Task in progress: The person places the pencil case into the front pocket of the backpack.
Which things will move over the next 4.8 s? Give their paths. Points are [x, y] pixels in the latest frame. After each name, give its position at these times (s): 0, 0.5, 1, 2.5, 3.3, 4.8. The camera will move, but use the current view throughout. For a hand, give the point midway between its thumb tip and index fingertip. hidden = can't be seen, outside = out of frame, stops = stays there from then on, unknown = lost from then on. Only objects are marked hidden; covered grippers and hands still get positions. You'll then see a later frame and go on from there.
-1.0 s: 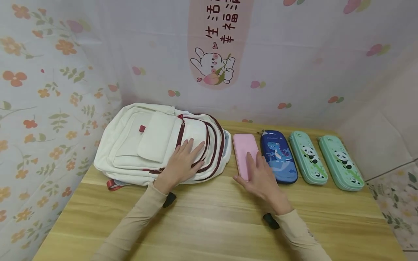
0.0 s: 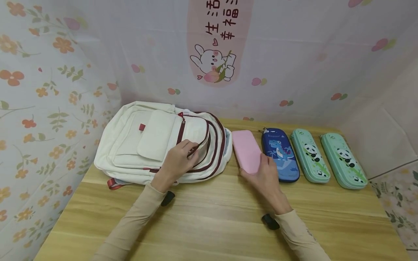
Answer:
pink pencil case: [248, 152] [249, 145] [232, 143] [195, 145] [188, 146] [185, 153]
left hand: [200, 149] [191, 142] [182, 137] [165, 136] [165, 137] [152, 143]
right hand: [254, 163] [257, 157] [243, 155] [209, 150] [200, 146] [198, 145]

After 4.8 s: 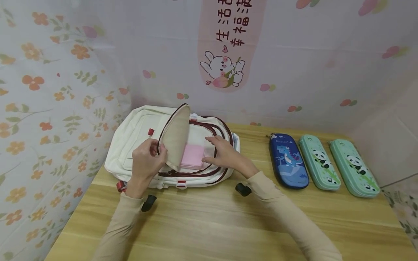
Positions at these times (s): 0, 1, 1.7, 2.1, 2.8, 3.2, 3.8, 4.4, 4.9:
blue dinosaur pencil case: [289, 160] [289, 160] [287, 157] [286, 157] [288, 157] [288, 157] [288, 152] [277, 146] [266, 141]
right hand: [206, 149] [261, 142] [282, 151] [288, 158] [292, 166] [294, 169] [295, 164] [286, 158] [275, 153]

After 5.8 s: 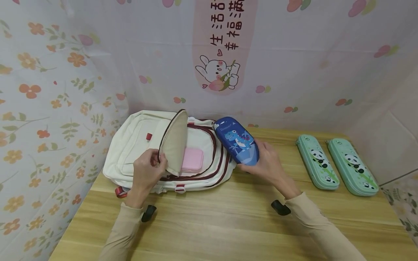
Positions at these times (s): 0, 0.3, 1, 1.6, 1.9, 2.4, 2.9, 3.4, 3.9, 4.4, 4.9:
blue dinosaur pencil case: [236, 141] [230, 142] [220, 143] [215, 144] [214, 143] [209, 140] [203, 138] [203, 138] [201, 137] [199, 138] [197, 138]
left hand: [162, 155] [162, 156] [162, 156] [163, 156] [163, 157] [163, 156] [162, 156] [166, 154] [168, 153] stops
right hand: [249, 151] [243, 151] [234, 150] [230, 148] [230, 147] [227, 140] [220, 138] [218, 137] [214, 138] [211, 138] [206, 137]

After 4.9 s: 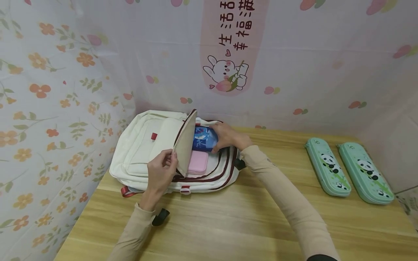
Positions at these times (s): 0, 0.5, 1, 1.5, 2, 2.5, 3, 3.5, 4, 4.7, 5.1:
right hand: [213, 138] [208, 138] [208, 138] [222, 136] [245, 136] [270, 141] [293, 150] [321, 162] [334, 171] [339, 180] [340, 175]

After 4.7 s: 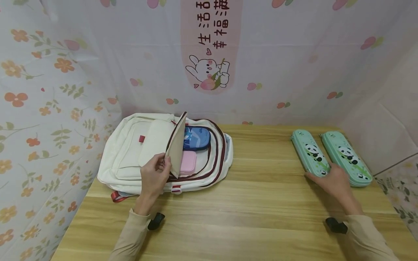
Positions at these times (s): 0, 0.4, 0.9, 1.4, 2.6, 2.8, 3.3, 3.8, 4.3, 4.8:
slim green panda pencil case: [311, 154] [311, 149] [292, 145] [267, 140] [216, 151] [214, 152] [209, 152] [204, 152] [201, 152] [197, 151]
left hand: [170, 157] [170, 158] [170, 157] [171, 156] [171, 152] [170, 150] [172, 147] [173, 145] [175, 145] [177, 146]
right hand: [322, 169] [323, 164] [306, 159] [281, 153] [236, 158] [235, 156] [232, 153] [227, 152] [223, 151] [216, 151]

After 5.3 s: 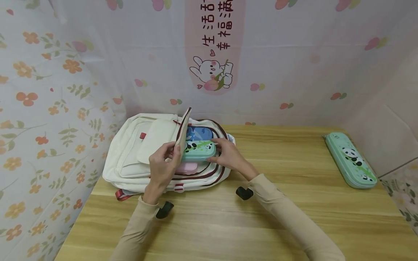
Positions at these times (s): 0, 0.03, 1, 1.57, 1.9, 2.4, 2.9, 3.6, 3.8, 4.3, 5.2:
wide green panda pencil case: [351, 160] [351, 160] [351, 160] [351, 160] [351, 160] [351, 160] [351, 160] [351, 160] [351, 160] [351, 160] [344, 149]
left hand: [180, 146] [181, 146] [183, 147] [183, 147] [183, 147] [183, 147] [187, 149] [202, 158] [202, 158] [200, 157] [192, 153]
right hand: [211, 150] [210, 150] [204, 151] [200, 151] [197, 150] [194, 151] [203, 153] [241, 154] [257, 151] [348, 156] [355, 169]

